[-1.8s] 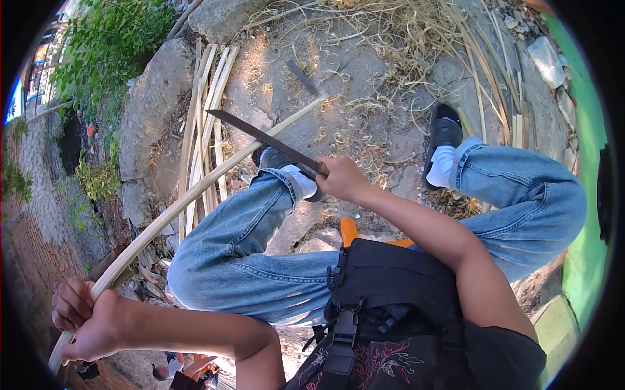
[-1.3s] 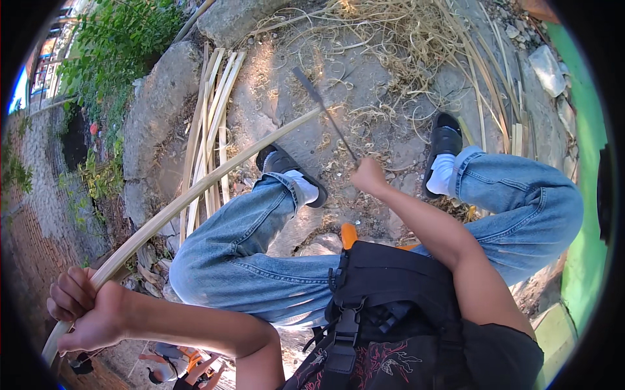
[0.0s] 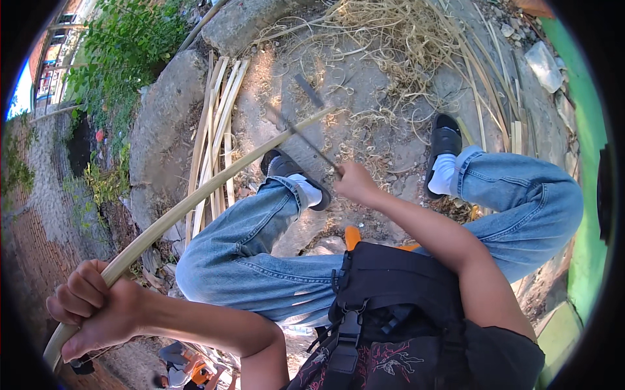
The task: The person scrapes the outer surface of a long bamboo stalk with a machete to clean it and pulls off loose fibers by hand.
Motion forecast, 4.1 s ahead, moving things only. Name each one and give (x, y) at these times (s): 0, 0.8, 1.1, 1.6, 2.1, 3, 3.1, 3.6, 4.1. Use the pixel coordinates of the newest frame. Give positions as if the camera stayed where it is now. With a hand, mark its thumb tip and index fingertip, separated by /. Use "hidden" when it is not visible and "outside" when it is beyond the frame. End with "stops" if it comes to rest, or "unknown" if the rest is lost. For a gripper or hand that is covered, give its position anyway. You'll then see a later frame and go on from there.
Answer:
machete: (307, 141) (282, 152) (285, 141) (280, 146) (340, 138) (290, 140) (315, 142) (346, 137) (329, 138)
long pale bamboo strip: (189, 203) (195, 195) (197, 192) (201, 189) (201, 195) (198, 192) (199, 193) (199, 192) (195, 197)
left hand: (63, 355)/(80, 316) (54, 337)/(73, 309) (46, 329)/(69, 306) (46, 328)/(71, 305) (49, 328)/(74, 299) (51, 340)/(72, 302) (51, 337)/(72, 299) (47, 324)/(71, 296) (52, 325)/(70, 292)
right hand: (342, 180)/(344, 177) (331, 184)/(332, 178) (323, 183)/(322, 178) (327, 182)/(330, 180) (356, 170)/(360, 171) (326, 183)/(327, 180) (343, 176)/(347, 174) (358, 174)/(361, 176) (351, 177)/(352, 176)

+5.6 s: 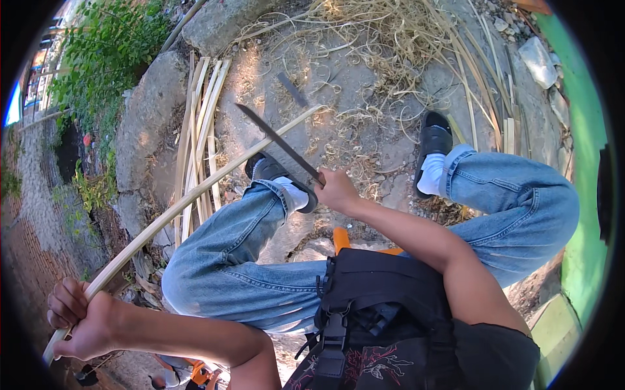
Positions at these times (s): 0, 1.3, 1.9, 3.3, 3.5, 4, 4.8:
machete: (282, 143) (250, 165) (272, 173) (352, 146) (353, 147) (338, 206) (511, 223)
long pale bamboo strip: (180, 206) (155, 248) (147, 289) (133, 265) (107, 294) (94, 331) hidden
right hand: (320, 184)/(320, 178) (310, 203)/(318, 198) (314, 225)/(319, 219) (361, 168)/(371, 173) (363, 180)/(380, 184) (378, 265)/(404, 253) (490, 235)/(488, 239)

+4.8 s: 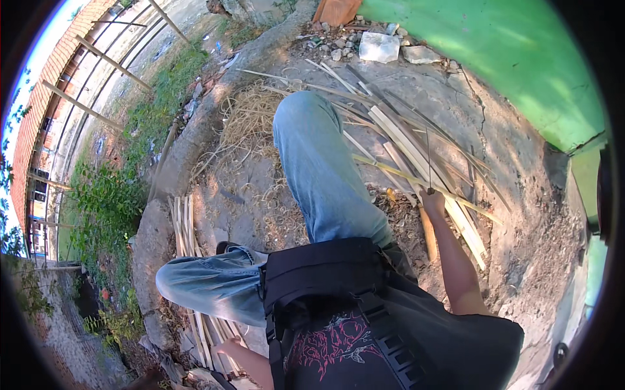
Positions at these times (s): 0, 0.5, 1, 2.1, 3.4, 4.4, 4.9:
machete: (430, 164) (440, 188) (425, 184) (471, 172) (174, 33) (174, 151) (235, 164)
wide green-skinned bamboo strip: hidden hidden hidden (491, 210) (230, 71) (145, 219) (159, 225)
left hand: (184, 369)/(188, 362) (212, 358)/(219, 353) (230, 369)/(236, 364) (231, 358)/(237, 353) (131, 153)/(140, 144) (114, 238)/(123, 220) (117, 246)/(127, 239)
right hand: (421, 189)/(426, 194) (434, 215)/(438, 215) (427, 212)/(434, 209) (478, 200)/(486, 194) (237, 55)/(250, 35) (203, 181)/(220, 173) (246, 176)/(271, 179)

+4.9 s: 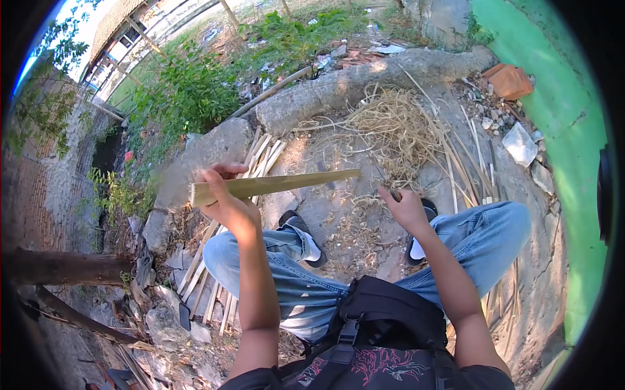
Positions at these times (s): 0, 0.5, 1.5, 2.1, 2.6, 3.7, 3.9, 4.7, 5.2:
machete: (377, 168) (308, 176) (339, 183) (305, 177) (313, 181) (314, 187) (331, 179) (317, 185) (360, 185)
wide green-skinned bamboo strip: (278, 183) (287, 185) (296, 185) stops
left hand: (205, 170)/(221, 167) (173, 204)/(221, 206) (184, 209)/(225, 217) (191, 211)/(225, 219) (188, 210)/(228, 216) (188, 203)/(225, 212) (190, 207)/(227, 218) (184, 206)/(219, 218) (190, 205)/(218, 216)
right hand: (382, 188)/(397, 206) (344, 207)/(348, 232) (352, 210)/(361, 230) (336, 208)/(346, 229) (337, 214)/(346, 233) (337, 223)/(345, 228) (355, 215)/(360, 219) (346, 225)/(347, 222) (368, 218)/(370, 218)

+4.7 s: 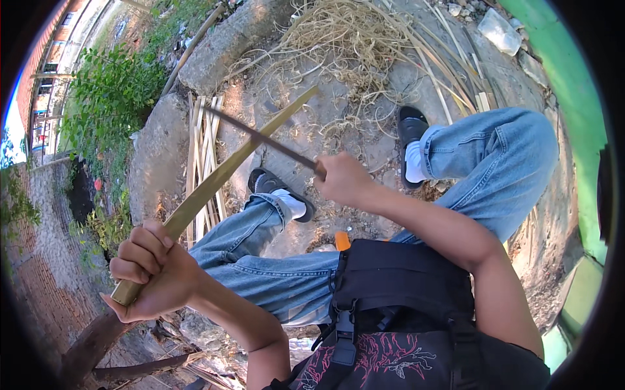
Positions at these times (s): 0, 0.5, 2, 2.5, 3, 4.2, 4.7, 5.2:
machete: (266, 139) (324, 116) (333, 98) (313, 116) (248, 139) (299, 127) (242, 152) (316, 112)
wide green-skinned bamboo strip: (218, 178) (220, 175) (213, 162) (209, 177) (205, 175) (216, 178) (206, 179) (213, 170)
left hand: (106, 295)/(145, 280) (110, 289)/(143, 278) (96, 276)/(132, 267) (107, 285)/(156, 278) (105, 275)/(140, 267) (102, 280)/(146, 275) (94, 284)/(137, 280) (105, 270)/(142, 270)
right hand: (320, 177)/(321, 171) (346, 153)/(348, 151) (355, 125)/(358, 123) (347, 149)/(347, 146) (308, 173)/(313, 171) (337, 163)/(338, 163) (309, 177)/(306, 172) (346, 143)/(347, 143)

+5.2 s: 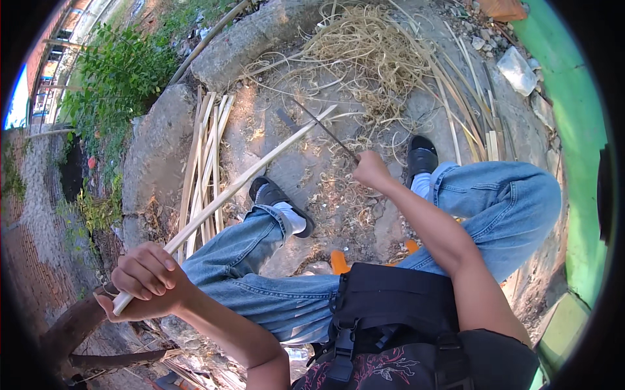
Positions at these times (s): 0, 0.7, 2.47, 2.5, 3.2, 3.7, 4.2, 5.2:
machete: (327, 132) (339, 130) (288, 156) (296, 154) (344, 138) (351, 148) (288, 153) (297, 151)
wide green-skinned bamboo strip: (226, 195) (219, 197) (212, 200) (210, 202) (216, 201) (215, 203) (211, 214) (217, 221)
left hand: (104, 299)/(145, 299) (93, 293)/(135, 292) (77, 303)/(115, 311) (78, 301)/(116, 309) (77, 305)/(123, 318) (76, 306)/(119, 315) (85, 309)/(118, 308) (103, 314)/(129, 317)
right hand: (354, 167)/(354, 168) (356, 166)/(357, 163) (339, 180)/(341, 178) (338, 180)/(340, 178) (359, 172)/(364, 170) (362, 181)/(366, 180) (333, 184)/(341, 179) (326, 179)/(346, 204)

